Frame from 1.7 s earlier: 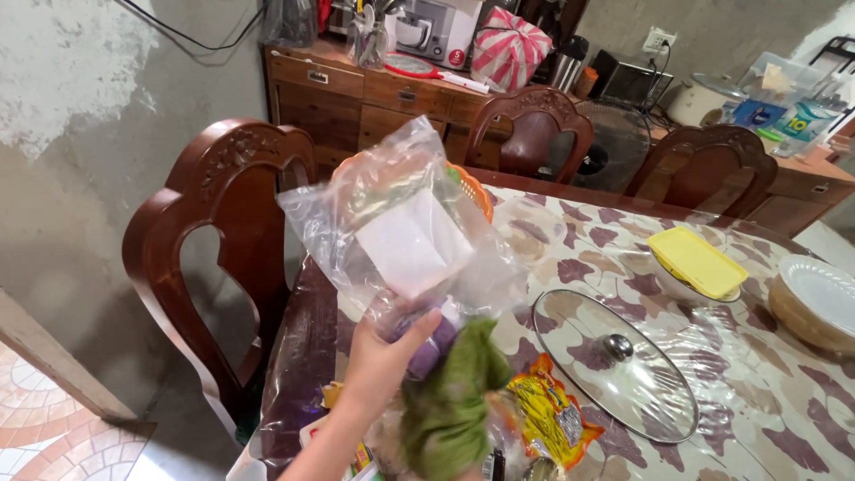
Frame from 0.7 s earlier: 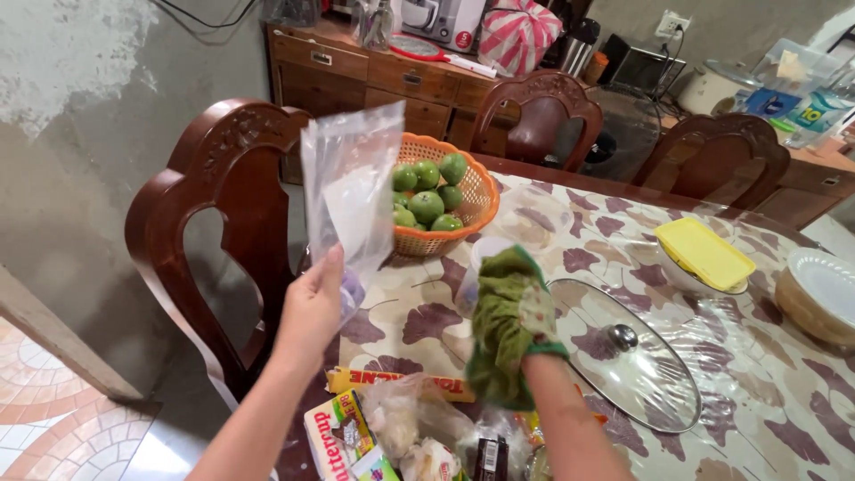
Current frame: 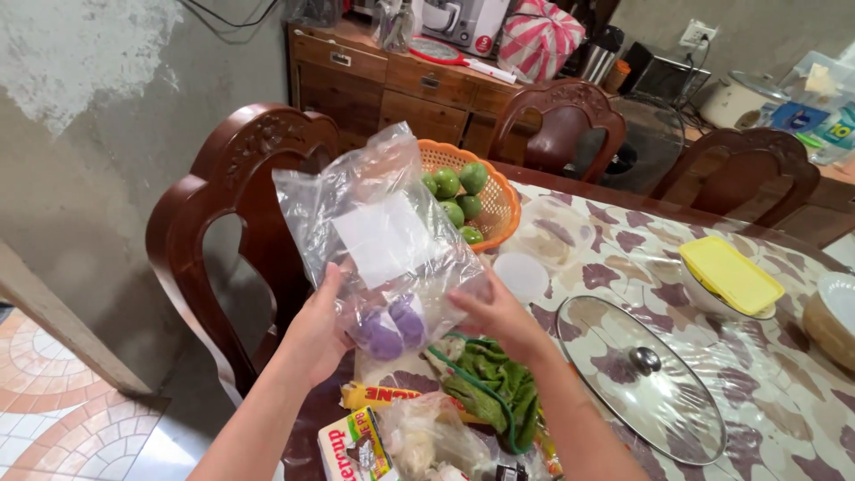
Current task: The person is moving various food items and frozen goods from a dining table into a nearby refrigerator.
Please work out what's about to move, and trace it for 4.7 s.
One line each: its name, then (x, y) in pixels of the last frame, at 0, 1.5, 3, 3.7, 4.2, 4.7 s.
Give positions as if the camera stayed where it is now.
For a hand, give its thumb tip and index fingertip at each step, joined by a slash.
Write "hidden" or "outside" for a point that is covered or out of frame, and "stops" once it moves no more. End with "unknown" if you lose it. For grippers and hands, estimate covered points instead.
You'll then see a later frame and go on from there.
clear plastic bag of purple food: (377, 247) (349, 260) (348, 263) (384, 282) (386, 303) (392, 326)
green cloth: (494, 387) (502, 343) (478, 347) (517, 338) stops
left hand: (333, 266)/(359, 262) (302, 279)/(329, 269) (286, 286)/(314, 274) (280, 271)/(285, 244) (322, 295)/(326, 291) (318, 304)/(326, 299)
right hand: (453, 298)/(469, 264) (531, 329)/(514, 319) (489, 327)/(521, 306) (467, 315)/(455, 298) (457, 311)/(453, 302) (472, 314)/(471, 310)

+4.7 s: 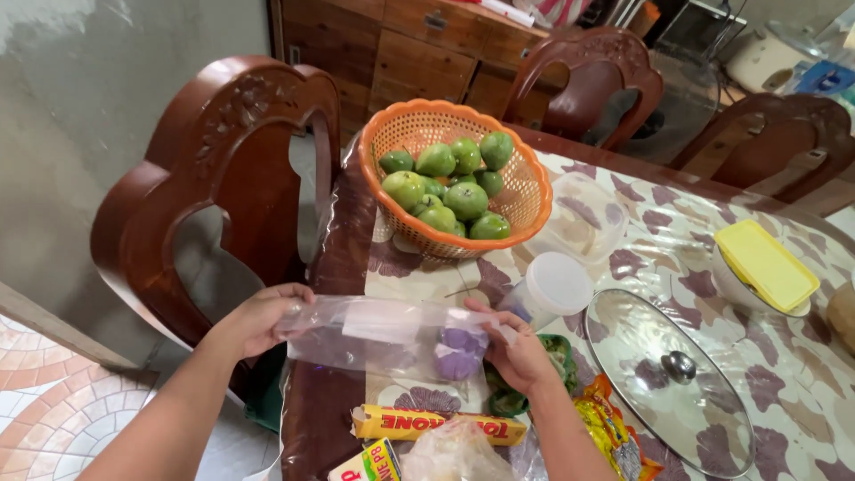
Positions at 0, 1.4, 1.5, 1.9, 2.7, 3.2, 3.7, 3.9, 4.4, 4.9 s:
clear plastic bag of purple food: (394, 334) (433, 287) (429, 299) (382, 310) (385, 322) (381, 320) (358, 316) (360, 311) (386, 303) (388, 297)
left hand: (306, 307)/(316, 300) (452, 379)/(456, 332) (448, 397)/(450, 336) (333, 376)/(343, 360) (286, 371)/(348, 349) (298, 402)/(353, 341) (324, 359)/(339, 310) (318, 355)/(329, 282) (367, 318)/(352, 315) (380, 284)/(353, 302)
right hand: (488, 322)/(486, 318) (481, 359)/(459, 321) (452, 373)/(448, 329) (460, 321)/(451, 268) (449, 306)/(455, 310) (422, 300)/(443, 268) (305, 399)/(354, 310) (334, 369)/(360, 319) (410, 308)/(410, 317) (373, 347)/(400, 285)

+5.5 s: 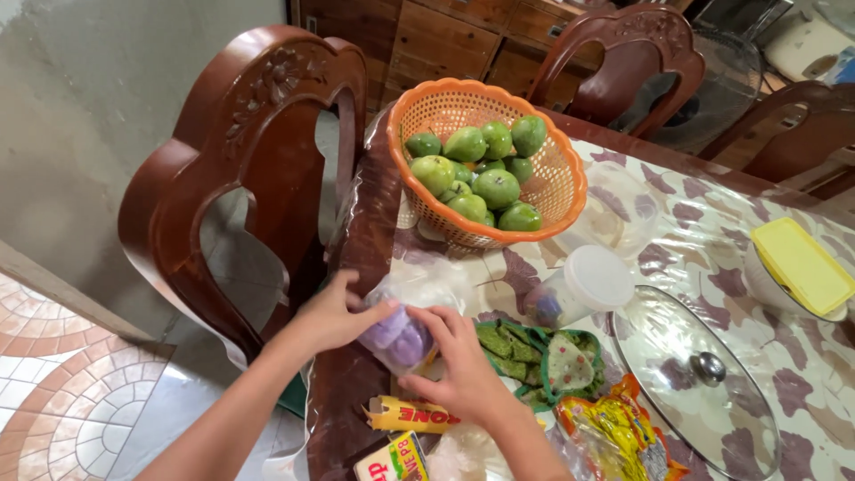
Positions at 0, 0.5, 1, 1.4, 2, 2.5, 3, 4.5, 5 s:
clear plastic bag of purple food: (407, 318) (419, 332) (407, 306) (402, 312) (377, 341) (368, 365) (356, 360) (370, 344) (395, 360)
left hand: (391, 302)/(351, 278) (389, 334)/(375, 297) (304, 242)/(321, 233) (444, 404)/(457, 364) (360, 444)/(370, 415) (348, 459)/(327, 439) (345, 449)/(341, 440) (353, 393)/(346, 386) (378, 362)/(395, 335)
right hand: (407, 380)/(411, 309) (472, 323)/(490, 302) (505, 315)/(514, 317) (490, 362)/(506, 340) (445, 443)/(427, 410) (399, 412)/(413, 403) (396, 445)/(392, 418) (402, 364)/(415, 354) (430, 383)/(427, 375)

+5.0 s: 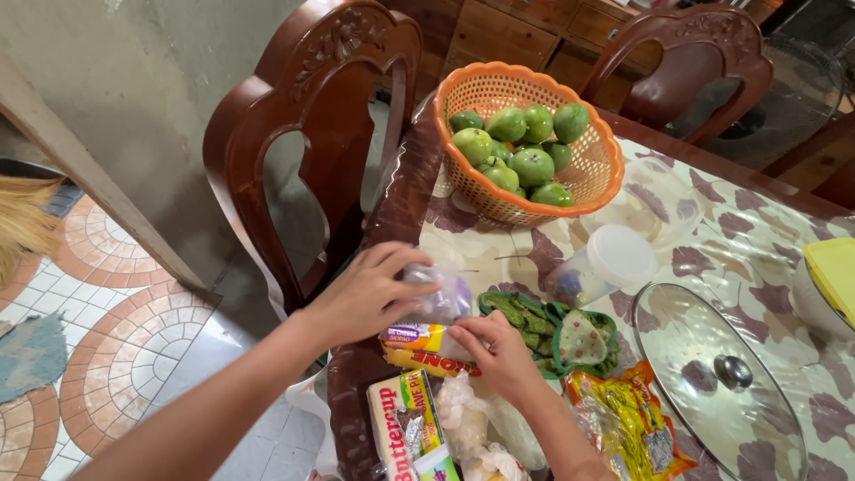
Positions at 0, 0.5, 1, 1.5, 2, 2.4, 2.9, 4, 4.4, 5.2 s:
clear plastic bag of purple food: (427, 307) (449, 299) (462, 273) (464, 259) (463, 266) (469, 275) (452, 281) hidden hidden hidden
left hand: (415, 302)/(433, 280) (444, 302)/(461, 281) (450, 305)/(455, 264) (476, 270)/(465, 243) (487, 256)/(468, 242) (467, 269)/(463, 237) (451, 260)/(442, 263) unknown
right hand: (456, 335)/(453, 330) (457, 305)/(465, 308) (474, 266)/(477, 254) (486, 257)/(485, 253) (490, 250)/(483, 251) (494, 258)/(487, 260) (491, 233)/(494, 215) unknown

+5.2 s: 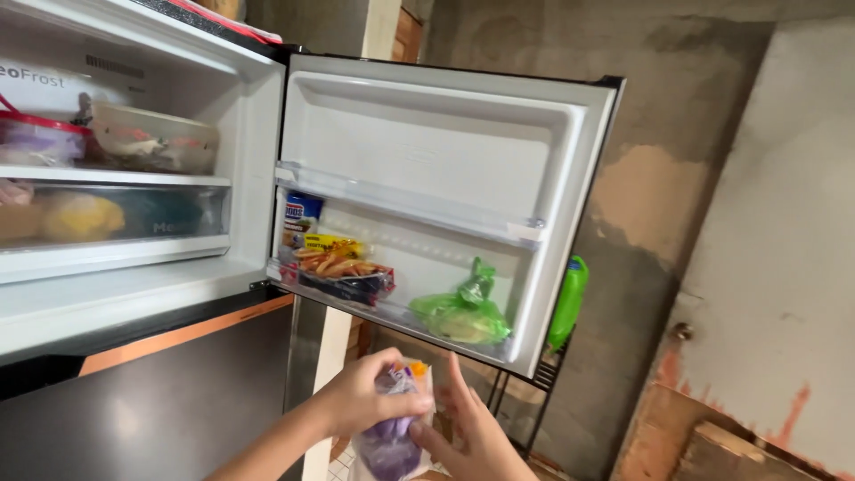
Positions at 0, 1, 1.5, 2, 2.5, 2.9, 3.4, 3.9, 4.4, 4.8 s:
clear plastic bag of purple food: (394, 421) (376, 260) (375, 277) (379, 283) (388, 289) (390, 285) (390, 285) hidden hidden hidden
knotted green plastic bag: (462, 310) (462, 310) (462, 310) (462, 310) (452, 307) (457, 310) (442, 304) hidden hidden hidden
left hand: (421, 395)/(414, 377) (382, 264)/(383, 246) (402, 294)/(404, 277) (408, 303)/(401, 292) (415, 319)/(439, 288) (442, 326)/(462, 287) (489, 348)/(510, 303) outside unknown
right hand: (415, 431)/(451, 357) (365, 280)/(405, 254) (377, 298)/(410, 288) (401, 312)/(418, 316) (456, 300)/(463, 295) (483, 321)/(500, 320) (508, 327)/(515, 321) outside unknown

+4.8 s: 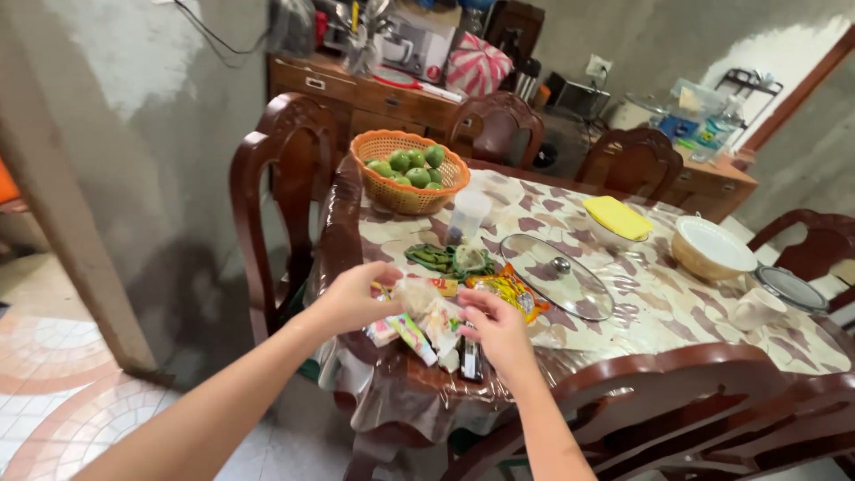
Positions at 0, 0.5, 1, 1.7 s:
green cloth: (449, 259) (449, 259) (449, 259) (472, 263)
yellow Toblerone bar: (421, 286) (421, 286) (421, 286) (446, 268)
left hand: (403, 308)/(398, 277) (408, 308)/(425, 286) (396, 284)/(403, 269) (398, 275)/(403, 265)
right hand: (467, 310)/(461, 294) (483, 313)/(478, 303) (460, 287)/(453, 276) (506, 230)/(500, 235)

